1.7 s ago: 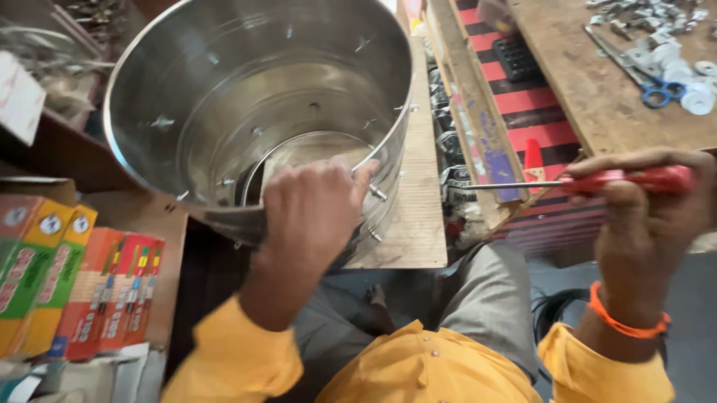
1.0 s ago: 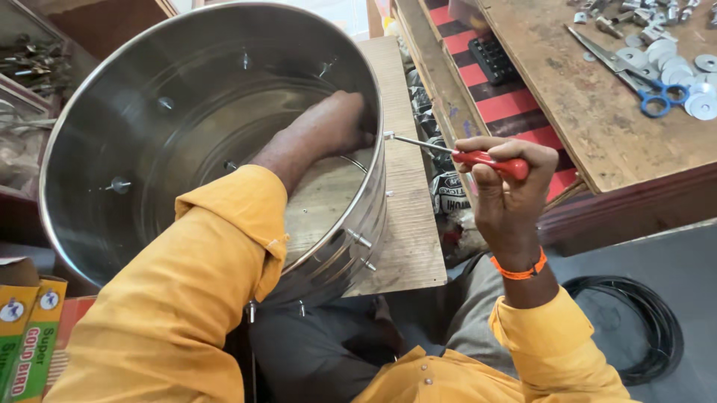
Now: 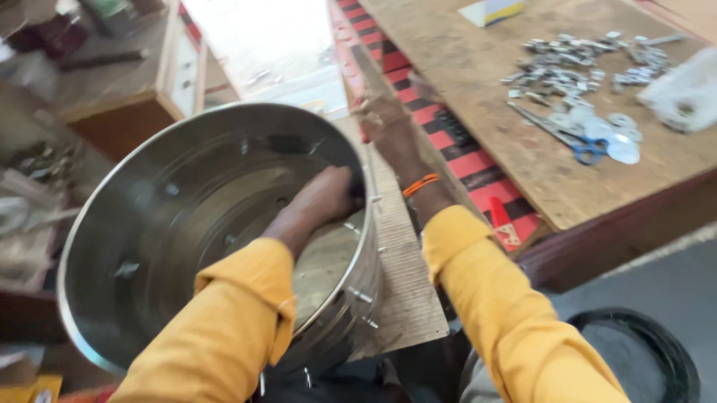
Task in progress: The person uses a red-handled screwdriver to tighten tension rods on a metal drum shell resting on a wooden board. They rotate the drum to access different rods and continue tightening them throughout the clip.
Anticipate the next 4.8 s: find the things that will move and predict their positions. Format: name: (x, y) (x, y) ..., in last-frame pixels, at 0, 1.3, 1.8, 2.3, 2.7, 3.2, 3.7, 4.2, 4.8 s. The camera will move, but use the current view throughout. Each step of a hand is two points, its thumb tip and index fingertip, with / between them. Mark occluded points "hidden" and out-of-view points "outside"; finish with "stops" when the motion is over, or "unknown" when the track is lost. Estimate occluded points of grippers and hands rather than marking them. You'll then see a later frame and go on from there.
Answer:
shiny metal drum shell: (222, 246) (238, 236) (250, 235) (250, 231) (242, 238) (230, 231) (219, 235) stops
red-handled screwdriver: (365, 139) (383, 144) (377, 146) (376, 173) (394, 236) (398, 255) (399, 253) (394, 186) (362, 144)
left hand: (361, 202)/(354, 192) (362, 204)/(358, 196) (348, 137)/(350, 162) (388, 186)/(377, 200) (383, 182)/(371, 191) (380, 179)/(369, 187) (379, 165)/(361, 178) (363, 163)/(358, 161) (361, 157)/(365, 187)
right hand: (360, 119)/(354, 114) (367, 95)/(388, 75) (377, 115)/(362, 93) (380, 160)/(367, 154) (395, 249)/(402, 248) (409, 279)/(410, 308) (402, 311)/(426, 301) (380, 190)/(395, 184) (341, 93)/(345, 122)

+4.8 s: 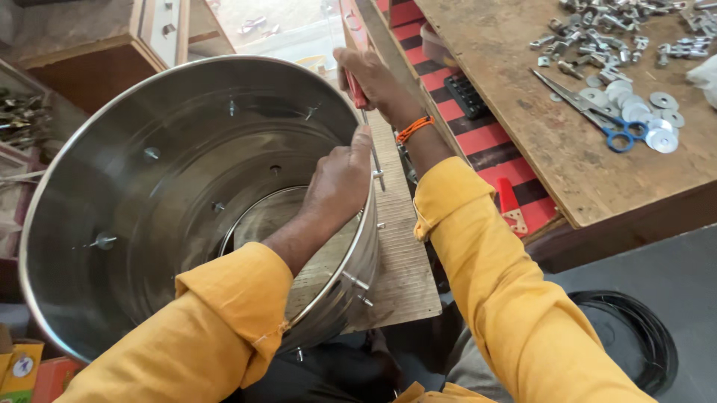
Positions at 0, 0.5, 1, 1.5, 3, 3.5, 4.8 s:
shiny metal drum shell: (202, 213) (213, 223) (212, 219) (207, 214) (195, 217) stops
red-handled screwdriver: (364, 112) (365, 120) (364, 119) (363, 131) (385, 229) (384, 231) (395, 246)
left hand: (363, 129)/(367, 163) (381, 150)/(363, 164) (377, 151)/(363, 165) (373, 153)/(359, 166) (367, 135)/(356, 150) (368, 137)/(354, 148) (370, 126)/(360, 140)
right hand: (341, 51)/(345, 86) (362, 87)/(359, 79) (357, 109)/(345, 86) (351, 125)/(352, 103) (382, 242)/(386, 243) (380, 240)/(376, 243) (393, 277)/(376, 269)

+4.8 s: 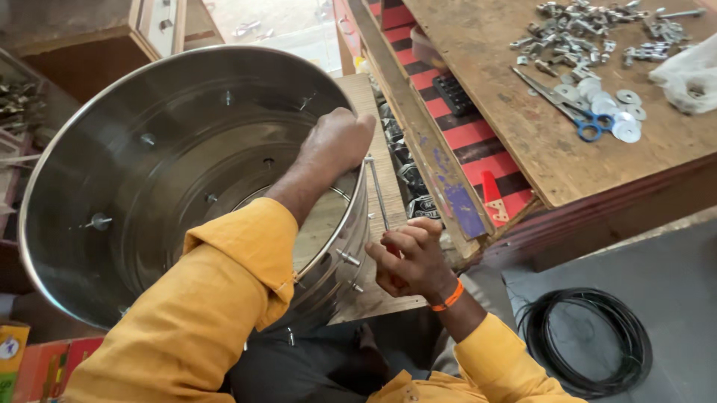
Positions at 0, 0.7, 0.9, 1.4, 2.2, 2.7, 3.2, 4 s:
shiny metal drum shell: (196, 193) (191, 192) (194, 183) (214, 184) (223, 188) (233, 190) (234, 190) (229, 197)
red-handled screwdriver: (387, 228) (370, 111) (364, 84) (352, 80) (342, 59) (551, 142) (581, 267) (449, 240)
left hand: (366, 115)/(356, 130) (351, 99)/(355, 133) (358, 96)/(354, 125) (367, 123)/(349, 127) (375, 124)/(358, 128) (381, 111)/(355, 121) (253, 309)/(209, 282) (324, 135)/(309, 129)
right hand: (384, 260)/(368, 249) (365, 85)/(370, 91) (342, 12)/(342, 35) (334, 28)/(343, 41) (313, 21)/(331, 32) (590, 110)/(603, 106) (630, 253)/(629, 243) (447, 273)/(465, 269)

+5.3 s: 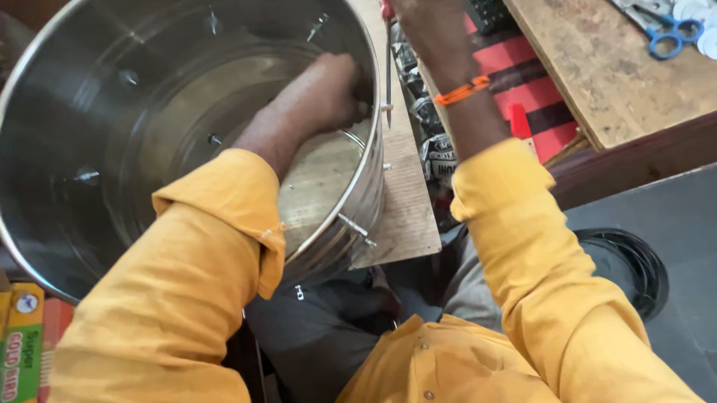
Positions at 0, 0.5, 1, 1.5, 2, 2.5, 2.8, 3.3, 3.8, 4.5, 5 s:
shiny metal drum shell: (190, 140) (178, 143) (200, 147) (206, 145) (194, 161) (195, 162) (191, 163) (182, 149) (185, 161) (173, 153) (172, 150)
red-handled screwdriver: (388, 22) (392, 157) (420, 43) (389, 73) (409, 188) (417, 181) (423, 142) (367, 16) (363, 35) (387, 145) (399, 169)
left hand: (363, 111)/(361, 95) (355, 110)/(356, 100) (370, 109)/(368, 94) (368, 114)/(366, 98) (369, 118)/(365, 95) (366, 112)/(361, 97) (364, 120)/(355, 106) (361, 112)/(349, 98) (389, 47)/(359, 85) (374, 55)/(366, 87) (377, 50)/(367, 78)
right hand: outside/(379, 10) (397, 176)/(395, 167) (409, 49)/(450, 1) (395, 56)/(386, 64) (414, 210)/(411, 234) (413, 253)/(424, 254) (420, 171)/(464, 150) outside (373, 10)/outside (384, 161)/(389, 156) (406, 198)/(406, 224)

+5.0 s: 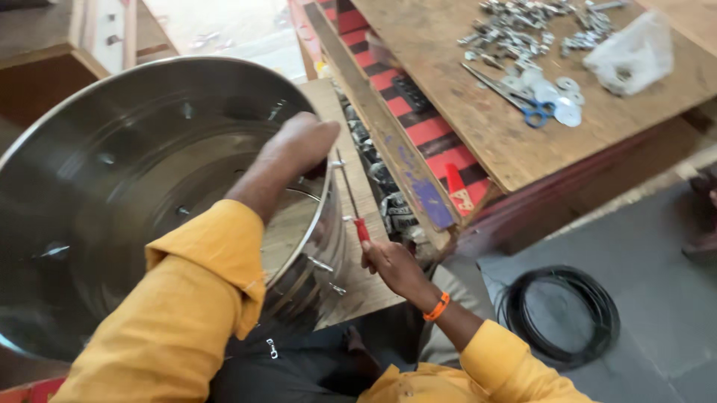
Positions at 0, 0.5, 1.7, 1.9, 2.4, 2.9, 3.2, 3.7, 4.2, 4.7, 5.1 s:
shiny metal drum shell: (162, 213) (169, 212) (196, 213) (201, 212) (177, 211) (176, 213) (179, 217) (206, 209) (212, 190) (211, 193) (211, 206)
red-handled screwdriver: (358, 221) (364, 223) (357, 134) (352, 134) (341, 134) (320, 97) (331, 112) (337, 118) (335, 110) (338, 138) (345, 172)
left hand: (332, 130)/(326, 150) (336, 127)/(322, 144) (344, 131)/(333, 141) (357, 157)/(337, 165) (346, 159)/(330, 162) (343, 162)/(331, 166) (344, 158)/(329, 167) (351, 150)/(325, 146) (347, 148)/(334, 149) (344, 147)/(325, 159) (342, 143)/(326, 151)
right hand: (366, 244)/(369, 269) (369, 279)/(379, 282) (352, 113)/(355, 102) (344, 113)/(353, 97) (314, 63)/(324, 57) (297, 92)/(302, 95) (322, 79)/(314, 76) (329, 110)/(319, 86) (313, 87)/(319, 81) (325, 127)/(330, 123) (346, 181)/(342, 167)

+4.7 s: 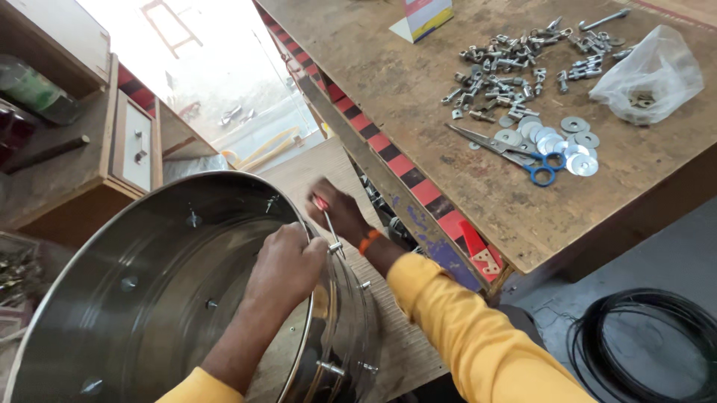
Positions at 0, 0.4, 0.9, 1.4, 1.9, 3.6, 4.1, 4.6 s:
shiny metal drum shell: (190, 313) (193, 327) (155, 349) (164, 345) (179, 379) hidden (232, 399) outside
red-handled screwdriver: (325, 210) (342, 239) (353, 269) (361, 285) (434, 353) (514, 367) (506, 381) (509, 390)
left hand: (319, 234)/(305, 248) (317, 230)/(305, 238) (308, 229)/(300, 234) (311, 218)/(299, 222) (266, 249)/(256, 258) unknown
right hand: (310, 203)/(313, 197) (345, 248)/(338, 235) (357, 285)/(354, 277) (361, 297)/(366, 292) (439, 368)/(438, 367) (516, 395)/(515, 381) outside/(505, 386) outside/(509, 397)

